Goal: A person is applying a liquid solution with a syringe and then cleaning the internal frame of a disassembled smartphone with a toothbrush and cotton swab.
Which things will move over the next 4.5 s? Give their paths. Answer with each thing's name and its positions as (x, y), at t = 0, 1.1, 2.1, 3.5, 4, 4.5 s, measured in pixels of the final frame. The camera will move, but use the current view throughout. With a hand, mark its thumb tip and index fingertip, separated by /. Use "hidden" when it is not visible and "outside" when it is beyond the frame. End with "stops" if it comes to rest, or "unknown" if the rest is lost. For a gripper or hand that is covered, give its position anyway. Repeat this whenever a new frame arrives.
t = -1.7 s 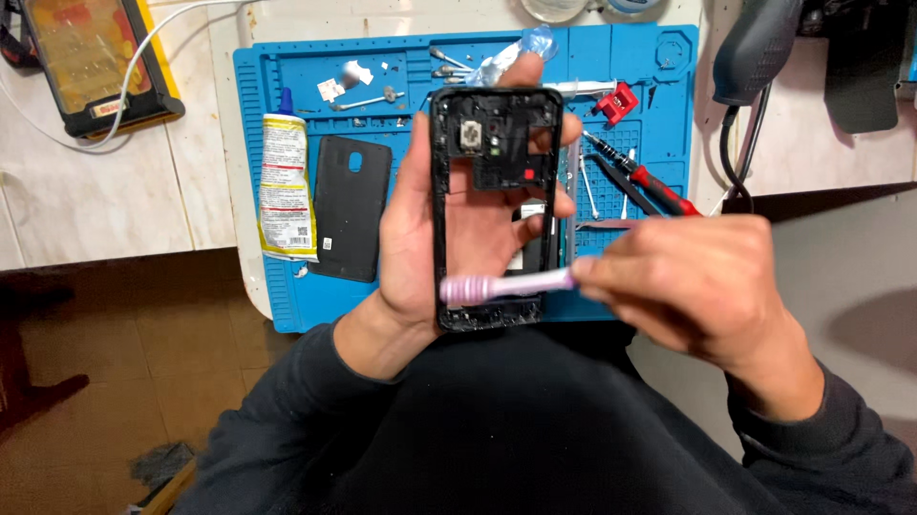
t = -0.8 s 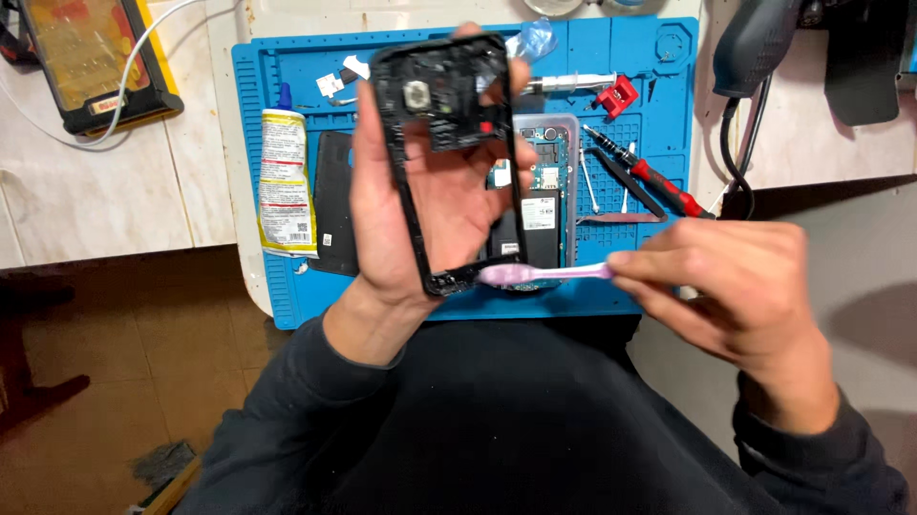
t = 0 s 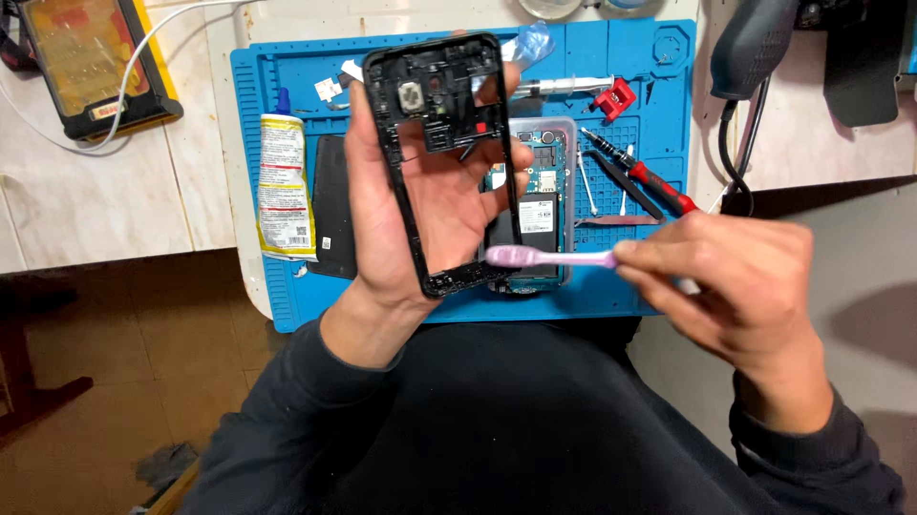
black phone frame: (450, 163) (516, 221) (539, 269) (535, 275) (521, 264) (519, 266)
pink toothbrush: (608, 259) (598, 245) (535, 211) (591, 134) (606, 119) (590, 176)
left hand: (361, 103)/(484, 64) (475, 127)/(578, 109) (517, 170)/(611, 192) (502, 180)/(601, 171) (476, 172)/(570, 149) (465, 178)/(557, 143)
right hand: (605, 279)/(613, 264) (612, 261)/(616, 229) (539, 206)/(569, 165) (607, 129)/(636, 81) (612, 124)/(671, 93) (602, 174)/(654, 167)

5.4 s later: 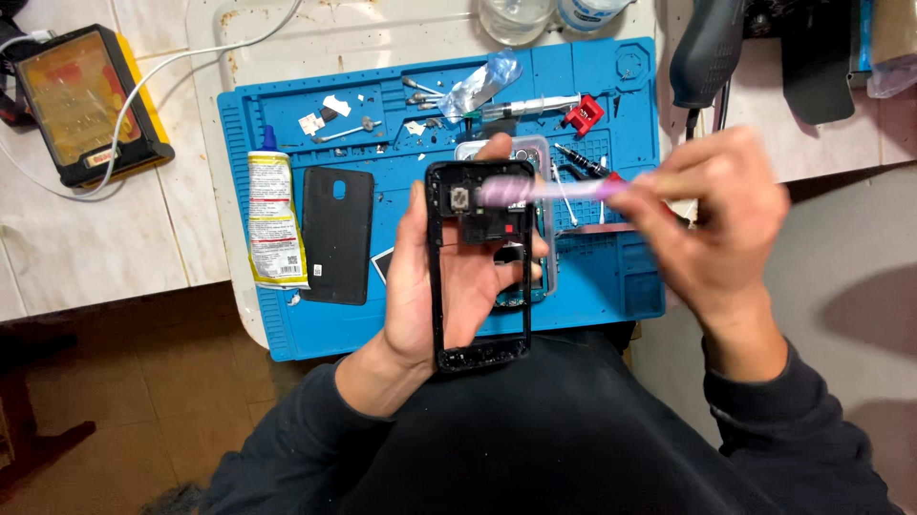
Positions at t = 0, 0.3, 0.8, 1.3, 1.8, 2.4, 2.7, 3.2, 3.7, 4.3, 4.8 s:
black phone frame: (481, 266) (484, 268) (483, 267) (490, 272) (494, 277) (496, 282) (497, 278) (504, 283) (504, 282) (486, 265) (470, 242)
pink toothbrush: (599, 189) (604, 191) (570, 224) (576, 210) (573, 224) (598, 201) (607, 193) (600, 200) (580, 200) (635, 207) (612, 226)
left hand: (420, 185)/(505, 142) (423, 188)/(510, 148) (424, 187)/(507, 148) (428, 192)/(522, 156) (435, 194)/(524, 157) (442, 202)/(529, 166) (442, 197)/(526, 163) (445, 202)/(535, 167) (443, 203)/(538, 167) (423, 194)/(505, 144) (404, 189)/(477, 123)
right hand: (608, 199)/(651, 190) (610, 203)/(654, 198) (576, 229)/(617, 223) (585, 214)/(624, 211) (585, 223)/(625, 218) (602, 204)/(655, 195) (611, 211)/(657, 209) (599, 217)/(644, 217) (587, 216)/(630, 214) (638, 221)/(697, 222) (617, 234)/(670, 223)

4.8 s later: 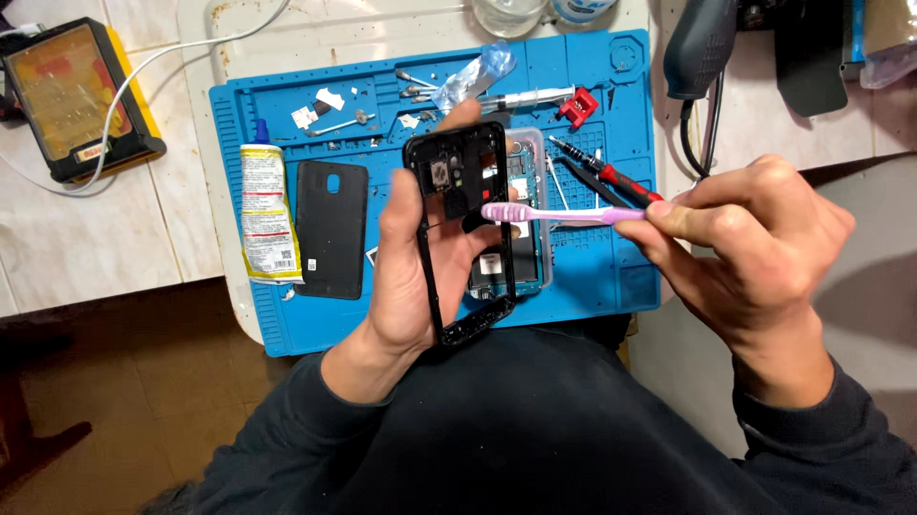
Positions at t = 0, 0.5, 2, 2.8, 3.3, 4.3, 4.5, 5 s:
black phone frame: (464, 233) (404, 209) (439, 239) (483, 264) (489, 269) (491, 279) stops
pink toothbrush: (608, 216) (540, 283) (536, 244) (570, 196) (558, 225) (581, 217) (580, 212) (583, 222)
left hand: (397, 178)/(471, 113) (324, 182)/(365, 90) (357, 189)/(433, 117) (412, 184)/(508, 135) (425, 189)/(521, 146) (431, 195)/(529, 157) stops
right hand: (612, 224)/(665, 213) (541, 293)/(535, 269) (547, 259)/(537, 236) (571, 220)/(565, 198) (569, 232)/(559, 212) (590, 233)/(575, 219) (585, 231)/(576, 211) (589, 238)/(578, 220)

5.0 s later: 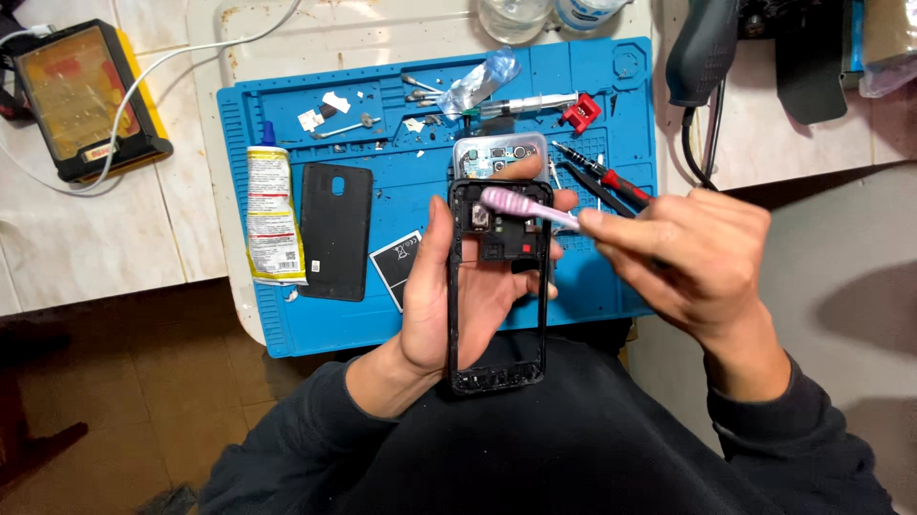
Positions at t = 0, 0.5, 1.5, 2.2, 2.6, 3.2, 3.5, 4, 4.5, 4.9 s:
black phone frame: (499, 285) (500, 285) (447, 196) (429, 191) (432, 194) (434, 195) (446, 207) (438, 211) (484, 244) (489, 253)
pink toothbrush: (587, 227) (581, 238) (584, 294) (580, 265) (554, 280) (562, 285) (541, 304) (567, 281) (602, 171) (537, 222)
left hand: (441, 201)/(538, 166) (444, 199)/(541, 165) (370, 121)/(464, 61) (346, 127)/(439, 58) (349, 129)/(437, 63) (347, 133)/(434, 68) (360, 135)/(450, 73) (359, 140)/(451, 79) (401, 160)/(511, 112) (422, 165)/(520, 125)
right hand: (593, 243)/(582, 226) (589, 257)/(574, 238) (595, 309)/(577, 285) (588, 277)/(567, 259) (563, 292)/(547, 275) (575, 292)/(561, 276) (564, 309)/(541, 292) (572, 283)/(559, 269) (601, 184)/(608, 168) (564, 210)/(551, 199)

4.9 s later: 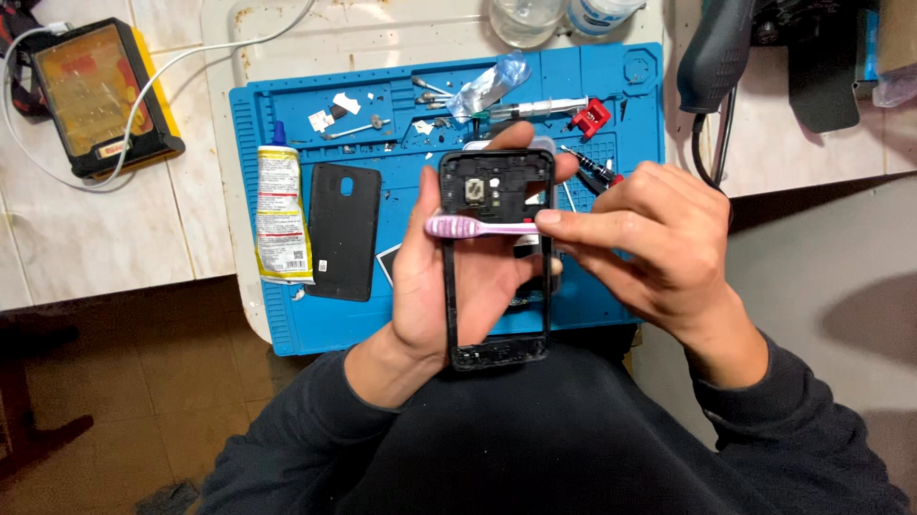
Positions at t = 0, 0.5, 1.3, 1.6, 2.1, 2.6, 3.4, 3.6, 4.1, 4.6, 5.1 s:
black phone frame: (496, 257) (491, 247) (488, 245) (491, 247) (486, 243) (488, 246) (474, 250) (487, 257) (501, 268) (502, 274) (504, 277)
pink toothbrush: (545, 227) (542, 234) (548, 286) (554, 287) (543, 323) (561, 275) (626, 313) (649, 209) (590, 211) (590, 219) (567, 241)
left hand: (431, 169)/(530, 131) (422, 162)/(521, 123) (426, 153)/(519, 120) (426, 155)/(520, 123) (425, 150)/(517, 119) (423, 149)/(520, 121) (408, 159)/(506, 129) (422, 167)/(516, 137) (436, 178)/(529, 148) (435, 179)/(531, 154) (440, 181)/(536, 157)
right hand: (572, 216)/(559, 205) (556, 232)/(553, 216) (559, 295)/(543, 275) (565, 291)/(551, 277) (562, 324)/(538, 305) (573, 297)/(559, 278) (631, 305)/(620, 286) (650, 208)/(664, 204) (594, 228)/(598, 215) (591, 239)/(592, 230) (576, 240)/(578, 227)

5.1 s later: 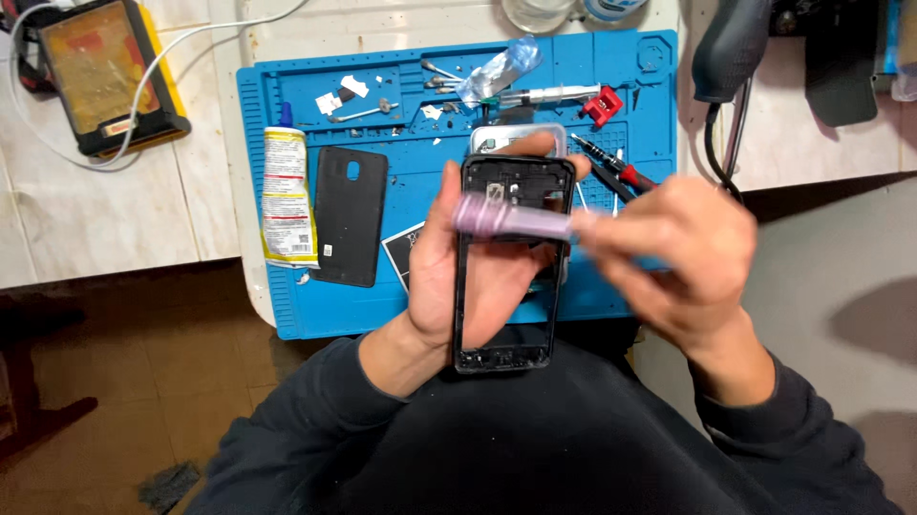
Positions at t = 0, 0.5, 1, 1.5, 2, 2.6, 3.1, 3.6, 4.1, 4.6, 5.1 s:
black phone frame: (512, 262) (498, 255) (507, 249) (512, 288) (526, 270) (508, 254) (438, 246) (445, 261) (443, 251) (450, 262) (449, 268)
pink toothbrush: (576, 227) (569, 240) (617, 212) (604, 257) (636, 190) (661, 187) (554, 131) (540, 158) (540, 153) (539, 153) (542, 160)
left hand: (449, 163)/(547, 140) (436, 161)/(532, 134) (444, 160)/(539, 125) (448, 201)/(544, 165) (461, 185)/(550, 144) (431, 176)/(521, 130) (362, 183)/(440, 143) (379, 196)/(454, 154) (377, 189)/(446, 147) (384, 205)/(451, 163) (386, 204)/(456, 165)
right hand: (585, 227)/(587, 213) (608, 225)/(599, 218) (630, 213)/(635, 200) (613, 251)/(615, 236) (645, 202)/(652, 183) (681, 216)/(669, 187) (575, 151)/(573, 142) (542, 169)/(562, 173) stops

